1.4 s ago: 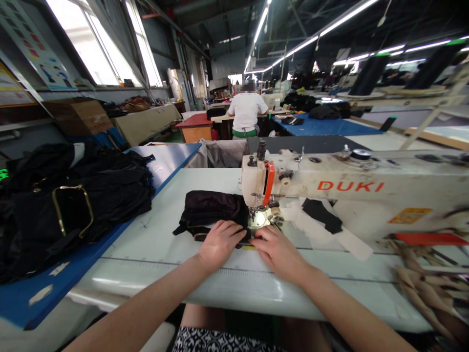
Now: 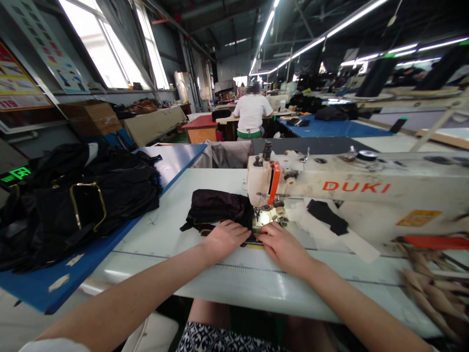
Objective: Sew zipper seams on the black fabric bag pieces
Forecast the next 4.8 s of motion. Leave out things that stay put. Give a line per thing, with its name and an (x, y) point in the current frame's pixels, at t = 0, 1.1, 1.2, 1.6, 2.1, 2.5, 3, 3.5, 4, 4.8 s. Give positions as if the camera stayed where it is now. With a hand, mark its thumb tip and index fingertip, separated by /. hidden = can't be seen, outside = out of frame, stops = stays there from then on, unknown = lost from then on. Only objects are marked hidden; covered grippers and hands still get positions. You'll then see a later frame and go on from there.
black zippered bag piece: (218, 209) (222, 204) (223, 203) (223, 201) (222, 200) (222, 200) (221, 199) (220, 200) (207, 269) (165, 294)
left hand: (244, 239)/(251, 235) (250, 231)/(257, 225) (251, 229)/(257, 224) (250, 225)/(257, 220) (250, 225)/(256, 220) (249, 223)/(256, 218) (248, 219)/(256, 215) (246, 222)/(253, 217) (213, 243)/(217, 233) (143, 278)/(148, 254)
right hand: (264, 242)/(253, 239) (268, 232)/(263, 234) (268, 230)/(263, 232) (268, 227)/(262, 226) (269, 229)/(261, 226) (269, 227)/(262, 226) (272, 227)/(264, 226) (274, 227)/(265, 227) (229, 250)/(227, 245) (205, 257)/(213, 232)

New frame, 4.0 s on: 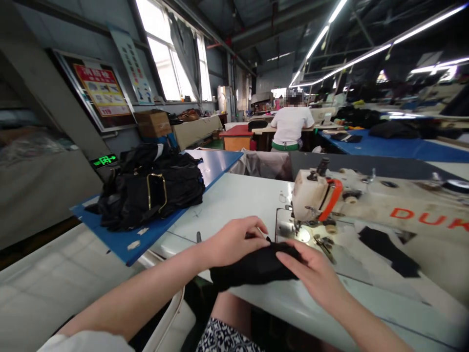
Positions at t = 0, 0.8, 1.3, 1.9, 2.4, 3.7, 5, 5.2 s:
black zippered bag piece: (256, 266) (222, 276) (229, 265) (251, 278) (250, 278) (263, 277) (265, 256) (266, 258)
left hand: (265, 243)/(267, 236) (217, 255)/(219, 238) (252, 241)/(266, 237) (286, 248)/(292, 250) (281, 249)/(283, 244) (299, 247)/(294, 250) (298, 239)/(296, 242) (295, 240)/(293, 244)
right hand: (279, 254)/(273, 250) (252, 255)/(257, 235) (257, 252)/(253, 243) (286, 248)/(283, 254) (290, 249)/(287, 256) (305, 250)/(297, 248) (301, 245)/(292, 245) (301, 249)/(295, 248)

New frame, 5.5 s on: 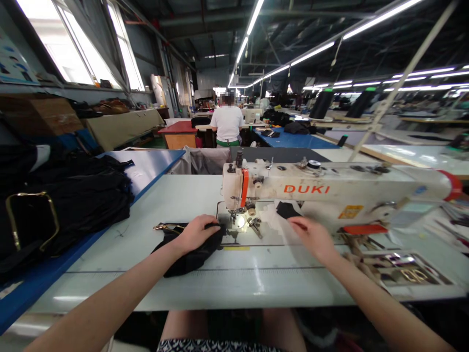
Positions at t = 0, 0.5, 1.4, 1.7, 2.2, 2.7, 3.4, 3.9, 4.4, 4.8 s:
right hand: (290, 224)/(285, 223) (296, 222)/(295, 221) (290, 218)/(290, 216) (293, 213)/(293, 209) (295, 208)/(293, 205) (292, 206)/(290, 205) (294, 202)/(292, 206) (289, 208)/(290, 208) (291, 203)/(290, 208) (287, 208)/(287, 211)

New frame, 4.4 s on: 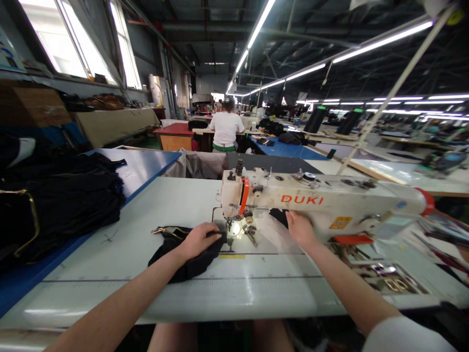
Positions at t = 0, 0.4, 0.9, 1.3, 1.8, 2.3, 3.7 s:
black zippered bag piece: (191, 260) (191, 260) (181, 265) (177, 266) (184, 264) (191, 265) (190, 268)
small black fabric strip: (281, 217) (285, 219) (233, 252) (222, 240) (226, 245) (229, 244) (224, 241)
left hand: (220, 235)/(219, 238) (220, 235)/(219, 237) (210, 238)/(210, 241) (207, 238)/(207, 241) (213, 234)/(213, 237) (221, 239)/(220, 241) (220, 241)/(214, 239)
right hand: (286, 212)/(284, 217) (282, 217)/(282, 220) (233, 252)/(241, 259) (218, 244)/(219, 234) (232, 254)/(226, 252) (232, 253)/(228, 254) (231, 251)/(226, 250)

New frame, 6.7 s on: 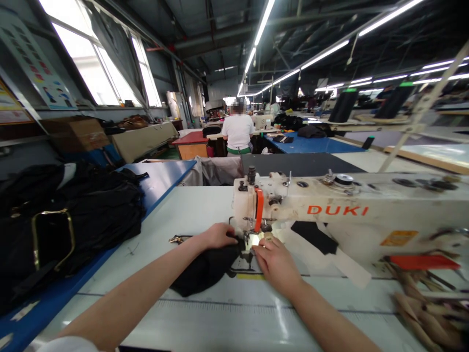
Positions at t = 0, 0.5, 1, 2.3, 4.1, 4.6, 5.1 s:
black zippered bag piece: (207, 267) (186, 326) (170, 351) outside hidden (177, 278) (196, 277)
left hand: (237, 242)/(236, 241) (199, 283)/(202, 265) (151, 340)/(160, 332) outside unknown
right hand: (259, 250)/(254, 253) (222, 292)/(224, 294) (207, 326)/(208, 325) (193, 333)/(213, 274) unknown

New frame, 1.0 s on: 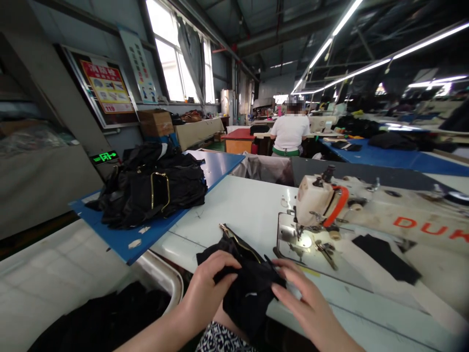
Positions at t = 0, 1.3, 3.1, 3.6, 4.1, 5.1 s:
black zippered bag piece: (245, 286) (240, 284) hidden (242, 242) (251, 250) (268, 235)
left hand: (231, 273)/(240, 270) (223, 275)/(227, 286) unknown
right hand: (274, 281)/(273, 283) (277, 275)/(289, 244) unknown

